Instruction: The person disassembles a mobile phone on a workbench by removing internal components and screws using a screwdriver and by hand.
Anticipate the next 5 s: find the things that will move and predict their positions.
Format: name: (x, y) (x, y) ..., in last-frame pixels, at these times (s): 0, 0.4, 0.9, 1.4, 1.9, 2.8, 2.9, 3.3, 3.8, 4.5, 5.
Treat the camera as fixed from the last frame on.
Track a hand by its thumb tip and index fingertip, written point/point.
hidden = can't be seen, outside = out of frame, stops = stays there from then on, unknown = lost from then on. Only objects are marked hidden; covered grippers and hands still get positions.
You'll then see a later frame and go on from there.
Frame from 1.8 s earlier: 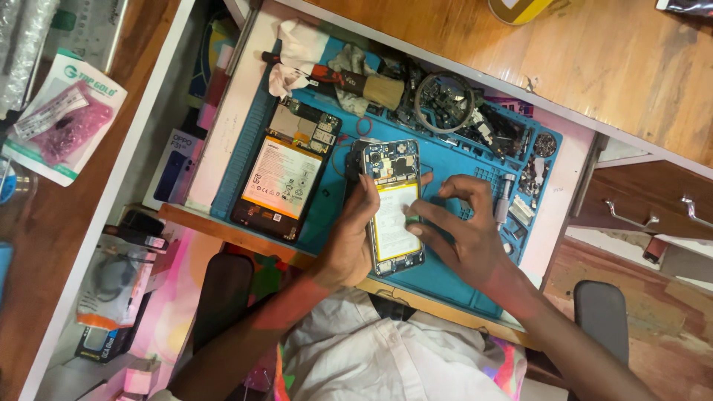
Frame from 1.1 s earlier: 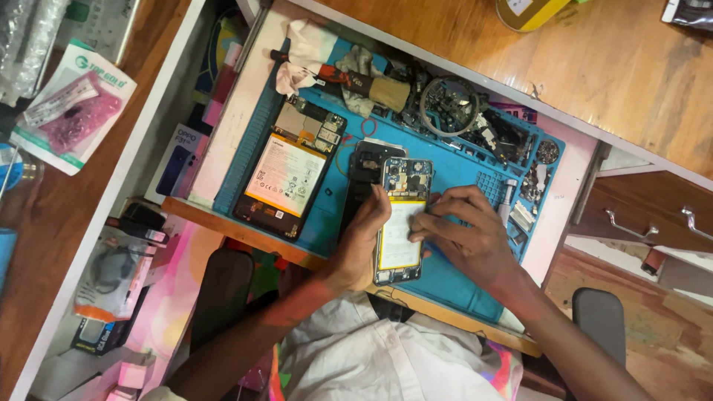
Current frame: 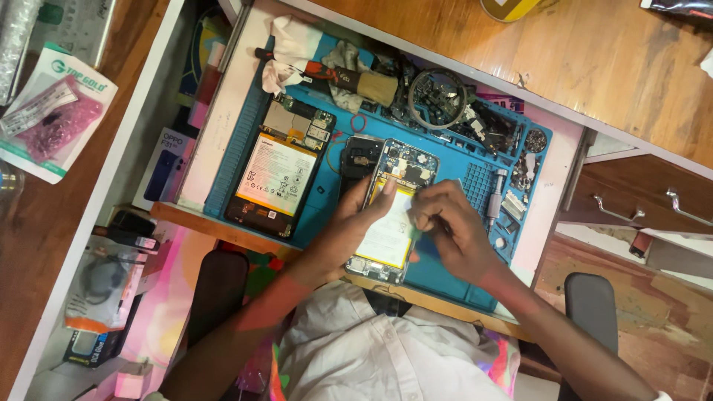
opened smartphone chassis: (392, 212) (385, 207) (392, 216) (379, 189) (383, 199) (380, 201) (381, 198) (389, 207) (381, 206) (362, 203) (366, 205)
white phone battery with yellow edges: (388, 226) (381, 222) (389, 226) (380, 205) (388, 213) (385, 214) (388, 212) (395, 221) (384, 222) (371, 218) (375, 221)
left hand: (391, 191)/(407, 184) (386, 186)/(401, 178) (401, 197)/(415, 183) (398, 196)/(392, 162) (402, 197)/(403, 167) (397, 200)/(400, 164) (397, 201)/(400, 163) (404, 207)/(405, 168) (398, 199)/(402, 171) (381, 184)/(370, 158) (392, 197)/(371, 166)
right hand: (433, 225)/(417, 218) (413, 226)/(403, 220) (429, 224)/(424, 229) (413, 234)/(435, 178) (420, 205)/(422, 199) (425, 205)/(418, 196) (425, 203)/(418, 192) (419, 201)/(420, 188) (415, 202)/(409, 202) (403, 225)/(402, 212) (411, 221)/(408, 210)

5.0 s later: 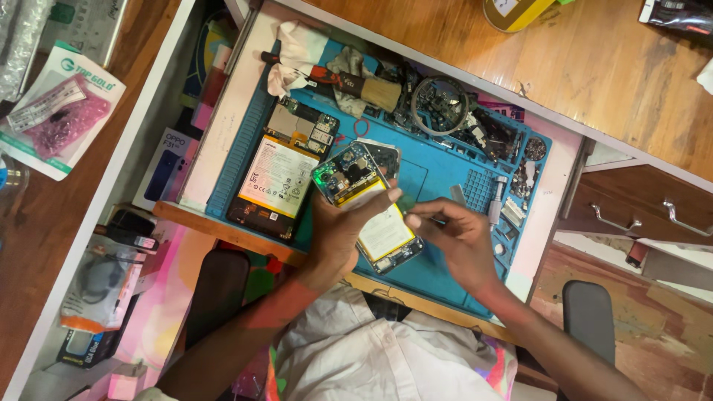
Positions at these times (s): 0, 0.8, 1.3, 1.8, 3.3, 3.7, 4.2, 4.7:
opened smartphone chassis: (369, 207) (365, 219) (370, 225) (368, 223) (375, 224) (400, 258) (392, 255) (409, 209)
white phone battery with yellow edges: (378, 223) (378, 236) (386, 241) (383, 240) (387, 243) (405, 274) (400, 271) (415, 225)
left hand: (395, 199)/(375, 168) (396, 209)/(385, 193) (401, 215)/(386, 194) (399, 212)/(380, 194) (404, 215)/(392, 193) (429, 299)/(429, 209) (419, 276)/(412, 215) (419, 214)/(429, 173)
right hand: (413, 224)/(410, 213) (406, 243)/(406, 234) (382, 245)/(418, 172) (387, 238)/(412, 176) (397, 228)/(406, 195) (417, 238)/(412, 241) (416, 231)/(411, 218) (437, 198)/(443, 213)

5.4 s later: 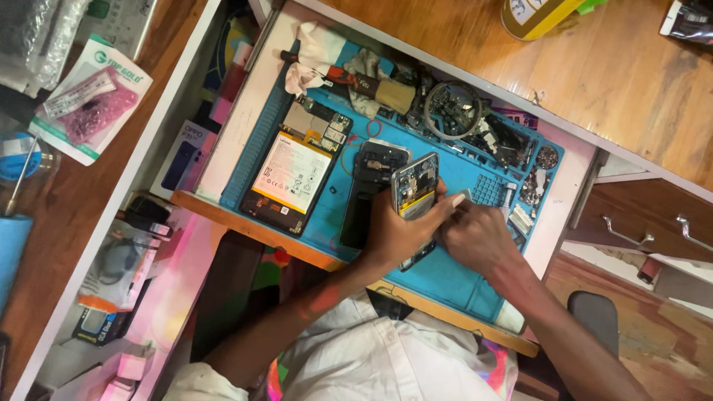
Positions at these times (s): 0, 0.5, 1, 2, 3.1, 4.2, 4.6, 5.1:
left hand: (456, 199)/(441, 194) (453, 195)/(441, 194) (405, 175)/(444, 164) (378, 160)/(431, 175) (371, 175)/(428, 164) (369, 172)/(426, 176) stops
right hand: (441, 225)/(449, 221) (440, 226)/(445, 223) (438, 200)/(446, 217) (438, 209)/(457, 226) (435, 218)/(435, 214) (435, 227)/(440, 224) (434, 228)/(445, 228) (435, 229)/(448, 233)

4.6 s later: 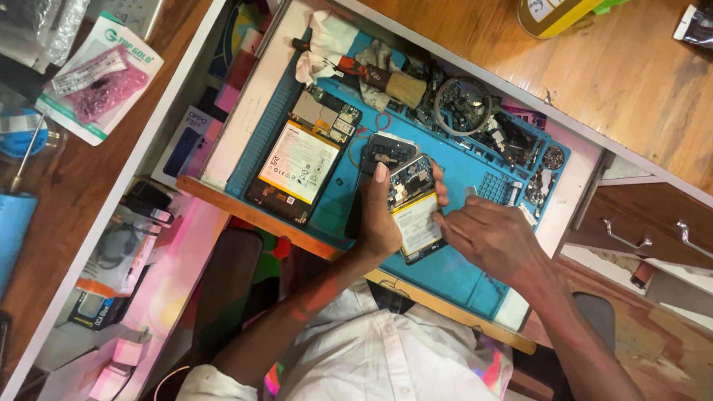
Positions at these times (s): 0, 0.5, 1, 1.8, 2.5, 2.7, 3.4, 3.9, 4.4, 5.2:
opened smartphone chassis: (416, 208) (415, 210) (413, 210) (415, 211) (396, 185) (395, 191) (394, 201) (360, 192) (351, 181) (361, 184)
white phone battery with yellow edges: (418, 224) (416, 226) (416, 226) (415, 229) (399, 232) (397, 236) (405, 243) (455, 226) (486, 189) (470, 177)
left hand: (373, 166)/(432, 172) (373, 166)/(431, 175) (375, 169)/(432, 177) (377, 180)/(429, 178) (355, 157)/(406, 152) (347, 166)/(404, 158) (351, 194)/(404, 168) (303, 176)/(366, 152) (280, 144)/(353, 132) (302, 135)/(369, 135)
right hand: (438, 227)/(449, 227) (439, 228)/(452, 232) (442, 233)/(451, 233) (443, 234)/(452, 236) (430, 257)/(436, 251) (411, 259)/(412, 227) (403, 246)/(399, 225) (446, 222)/(449, 204) (483, 193)/(484, 177) (475, 187)/(474, 162)

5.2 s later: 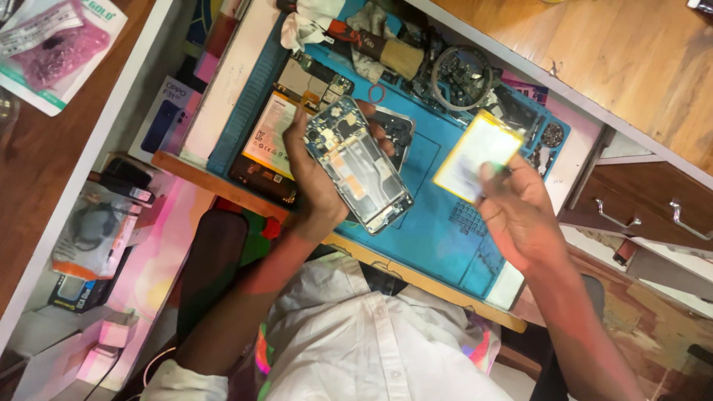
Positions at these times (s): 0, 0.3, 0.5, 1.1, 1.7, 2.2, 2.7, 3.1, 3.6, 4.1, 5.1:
opened smartphone chassis: (358, 164) (334, 150) (315, 137) (374, 194) (403, 198) (400, 210) (396, 211) (400, 216) (386, 216) (385, 214) (394, 212)
white phone battery with yellow edges: (478, 156) (474, 154) (454, 170) (447, 160) stops
clear plastic film: (365, 176) (345, 159) (323, 145) (374, 208) hidden hidden hidden hidden hidden hidden (404, 220)
left hand: (293, 109)/(366, 110) (259, 98)/(339, 91) (232, 88)/(313, 80) (325, 107)/(405, 117) (350, 164)/(394, 117) (364, 185)/(410, 166) (355, 201)/(389, 161) (372, 206)/(414, 173) (357, 185)/(380, 193) (364, 194)/(391, 192) (341, 161)/(393, 166)
right hand: (479, 168)/(477, 141) (462, 189)/(472, 138) (464, 175)/(455, 153) (477, 161)/(482, 144) (398, 234)/(410, 210) (397, 252)/(396, 236) (388, 252)/(397, 241) (397, 259)/(401, 239) (387, 249)/(392, 242) (385, 253)/(388, 234) (400, 211)/(422, 182)

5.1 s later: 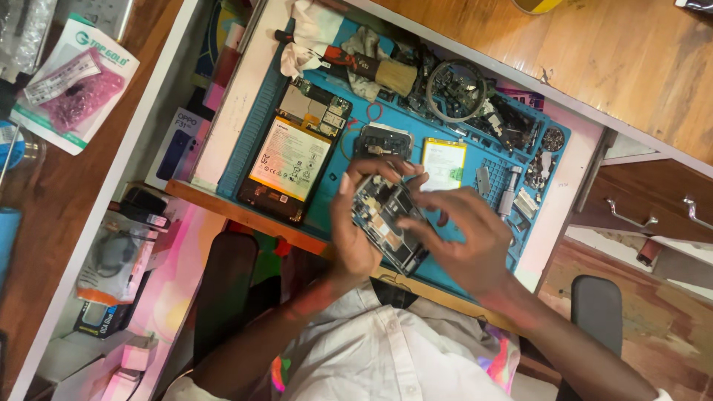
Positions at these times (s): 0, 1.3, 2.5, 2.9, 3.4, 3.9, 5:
opened smartphone chassis: (392, 223) (381, 220) (370, 204) (394, 181) (394, 185) (379, 170) (415, 190)
clear plastic film: (402, 231) (389, 223) (393, 206) (407, 183) (417, 202) (400, 182) (426, 206)
left hand: (339, 178)/(389, 180) (348, 221)/(371, 234) (311, 183)/(344, 193) (413, 206)/(355, 140) (395, 200)/(422, 195) (392, 175)/(411, 158) (404, 192)/(414, 208)
right hand: (399, 222)/(418, 193) (383, 248)/(387, 236) (407, 222)/(409, 221) (423, 223)/(423, 213) (422, 226)/(423, 219) (424, 224)/(422, 206) (404, 244)/(407, 241)

